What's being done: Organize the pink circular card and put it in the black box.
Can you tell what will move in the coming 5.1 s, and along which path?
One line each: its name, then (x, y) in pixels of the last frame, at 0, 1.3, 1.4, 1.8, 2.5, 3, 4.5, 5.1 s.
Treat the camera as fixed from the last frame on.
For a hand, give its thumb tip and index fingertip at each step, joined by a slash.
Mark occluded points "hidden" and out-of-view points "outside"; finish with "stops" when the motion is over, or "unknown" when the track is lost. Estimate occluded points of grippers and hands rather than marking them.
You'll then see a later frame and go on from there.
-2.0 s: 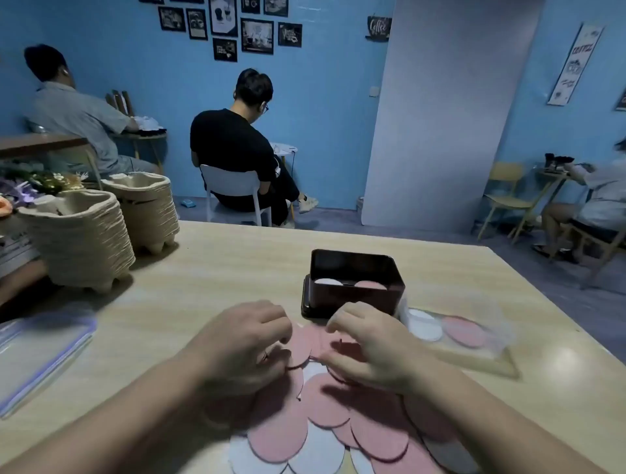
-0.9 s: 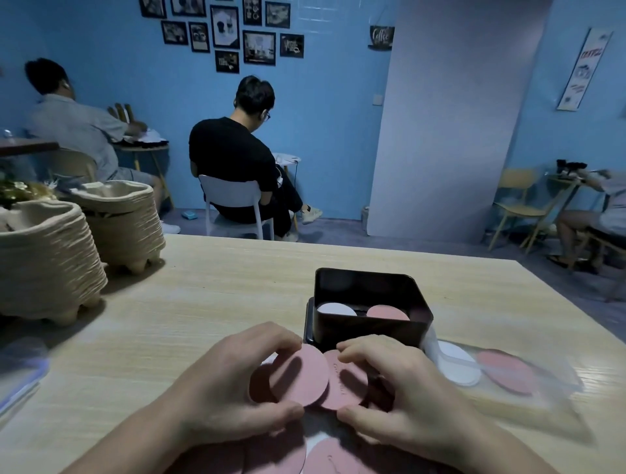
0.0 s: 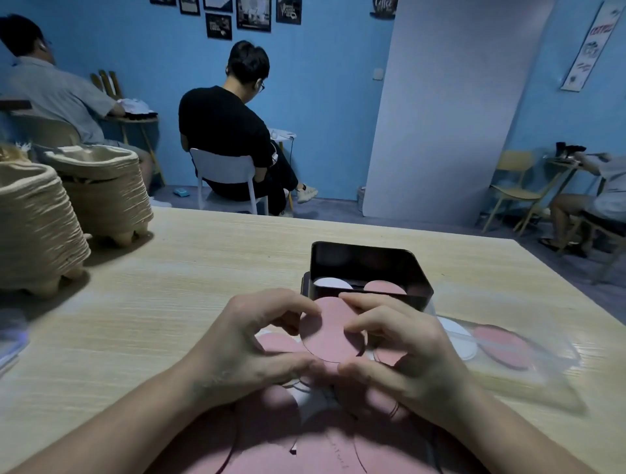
stack of pink round cards: (334, 331) (342, 356) (337, 360) (344, 356) (330, 340) (330, 339) (329, 355) (320, 368)
pink round card: (279, 345) (272, 357) (271, 358) (278, 336) (321, 339) (330, 340) hidden hidden
left hand: (321, 358)/(318, 317) (276, 387)/(281, 328) (274, 388)/(281, 328) (277, 354)/(284, 325) (324, 374)/(323, 318) (318, 367)/(311, 328) (244, 371)/(262, 330) (209, 409)/(215, 337)
right hand: (342, 355)/(351, 331) (341, 391)/(355, 360) (334, 393)/(350, 365) (339, 382)/(359, 361) (325, 368)/(330, 338) (328, 374)/(345, 344) (329, 389)/(334, 358) (319, 406)/(328, 373)

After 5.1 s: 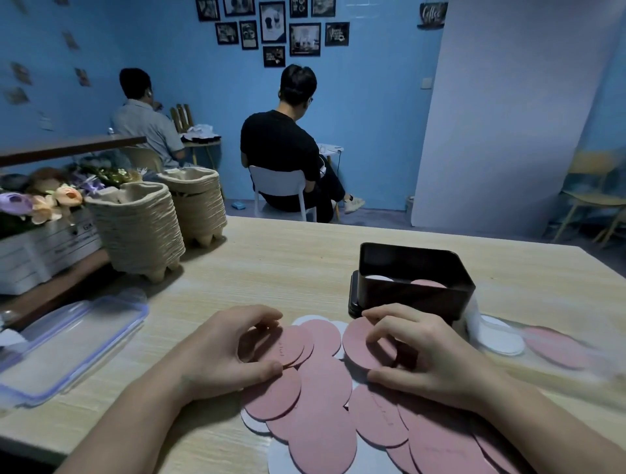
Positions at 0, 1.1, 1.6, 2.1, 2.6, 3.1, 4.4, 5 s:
stack of pink round cards: (369, 343) (386, 320) (381, 327) (379, 338) (384, 336) (397, 329) (437, 265) (430, 281)
pink round card with lettering: (280, 346) (373, 312) (381, 327) (379, 337) hidden hidden hidden hidden
left hand: (279, 368)/(282, 315) (354, 325)/(354, 301) (371, 342)/(361, 321) (368, 358)/(362, 332) (324, 334)/(329, 316) (326, 333)/(324, 315) (369, 305)/(377, 284) (332, 295)/(342, 280)
right hand: (368, 374)/(375, 348) (380, 343)/(395, 327) (376, 357)/(391, 328) (375, 365)/(389, 340) (379, 366)/(389, 339) (392, 355)/(401, 326) (428, 280)/(447, 267) (440, 263)/(450, 268)

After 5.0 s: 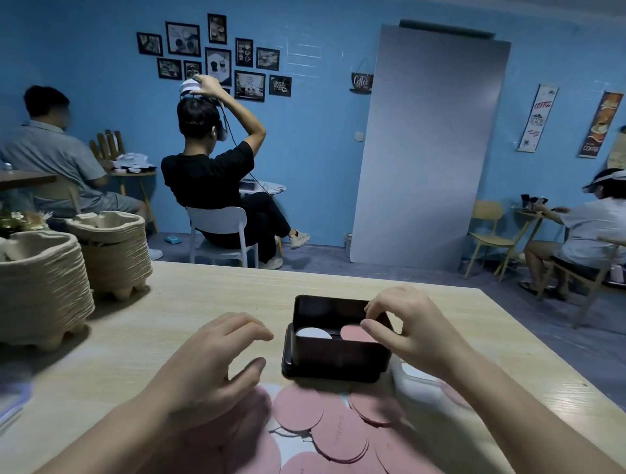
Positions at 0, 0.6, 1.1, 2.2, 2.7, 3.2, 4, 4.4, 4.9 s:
stack of pink round cards: (297, 408) (297, 408) (292, 414) (301, 402) (291, 391) (293, 406) (302, 404) stops
pink round card with lettering: (250, 409) (250, 409) (210, 425) (289, 398) (291, 391) (293, 405) hidden hidden hidden
left hand: (261, 362)/(272, 343) (217, 406)/(226, 396) (213, 451)/(219, 397) (292, 422)/(293, 372) (277, 415)/(273, 386) (280, 431)/(277, 398) (249, 414)/(251, 381) (240, 432)/(256, 384) (237, 440)/(259, 391)
right hand: (365, 321)/(374, 325) (293, 433)/(311, 407) (289, 445)/(303, 403) (295, 420)/(292, 382) (296, 416)/(304, 397) (292, 438)/(298, 406) (302, 438)/(308, 410) stops

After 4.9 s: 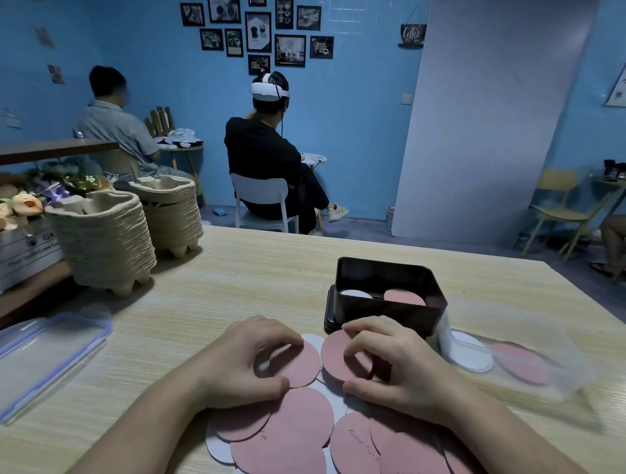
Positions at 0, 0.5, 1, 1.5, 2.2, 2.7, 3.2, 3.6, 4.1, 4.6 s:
stack of pink round cards: (346, 356) (346, 357) (339, 351) (337, 347) (336, 359) (319, 376) (321, 384) (333, 378) (321, 373) (323, 370)
pink round card: (294, 364) (306, 343) (329, 349) (337, 347) (336, 359) hidden hidden hidden hidden hidden
pink round card with lettering: (242, 417) (242, 417) (242, 417) (242, 417) (242, 417) (242, 417) (244, 406) (303, 373) (318, 374) (323, 372)
left hand: (284, 382)/(304, 342) (302, 363)/(301, 321) (328, 373)/(316, 350) (325, 366)/(319, 342) (325, 381)/(319, 356) (241, 385)/(247, 359) (241, 425)/(245, 370) (302, 398)/(301, 350) (319, 404)/(308, 354) (312, 398)/(305, 364)
right hand: (345, 386)/(349, 361) (343, 386)/(345, 358) (332, 380)/(332, 343) (336, 372)/(349, 354) (333, 387)/(343, 361) (319, 410)/(326, 376) (321, 419)/(321, 383) (324, 408)/(318, 353) (321, 403)/(327, 372) (322, 404)/(328, 369)

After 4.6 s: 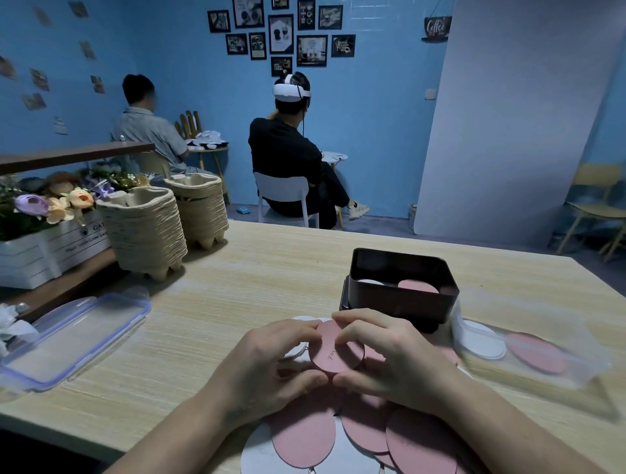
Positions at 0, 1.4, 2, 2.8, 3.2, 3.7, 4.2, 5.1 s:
stack of pink round cards: (335, 347) (355, 366) (361, 359) (345, 349) (346, 347) (347, 348) (347, 353) (354, 352)
pink round card: (303, 434) (307, 424) (305, 384) (341, 348) (346, 347) (347, 348) (347, 353) hidden
left hand: (326, 372)/(319, 341) (301, 467)/(307, 384) (304, 407)/(309, 358) (346, 377)/(331, 333) (330, 362)/(323, 334) (334, 367)/(324, 339) (337, 375)/(325, 351) (266, 391)/(278, 355)
right hand: (334, 377)/(341, 347) (352, 397)/(356, 365) (360, 389)/(361, 356) (345, 375)/(356, 354) (347, 372)/(361, 353) (343, 379)/(353, 346) (345, 385)/(355, 354) (350, 386)/(358, 350)

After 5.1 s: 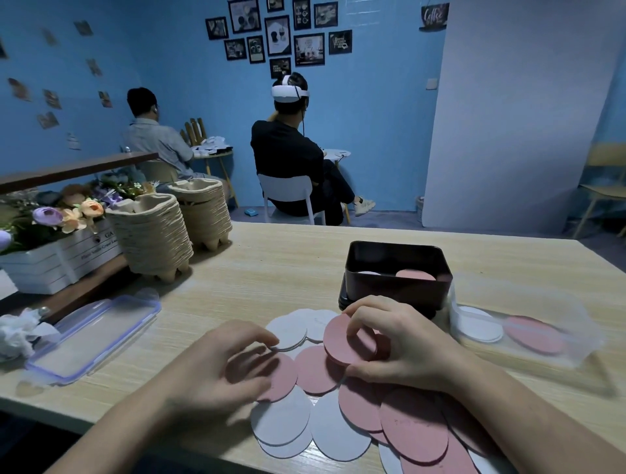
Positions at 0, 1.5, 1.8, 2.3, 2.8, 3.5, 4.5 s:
stack of pink round cards: (349, 339) (341, 335) (343, 337) (343, 344) (346, 344) (399, 267) (416, 255)
pink round card with lettering: (272, 376) (336, 333) (343, 337) (343, 344) (346, 344) hidden hidden
left hand: (266, 378)/(277, 344) (331, 350)/(324, 313) (336, 356)/(331, 317) (341, 367)/(334, 326) (341, 364)/(335, 326) (356, 277)/(357, 269) (366, 304)/(375, 268)
right hand: (345, 370)/(353, 337) (345, 360)/(357, 339) (341, 363)/(349, 332) (342, 375)/(350, 342) (344, 372)/(353, 341) (398, 284)/(408, 270) (408, 273)/(425, 258)

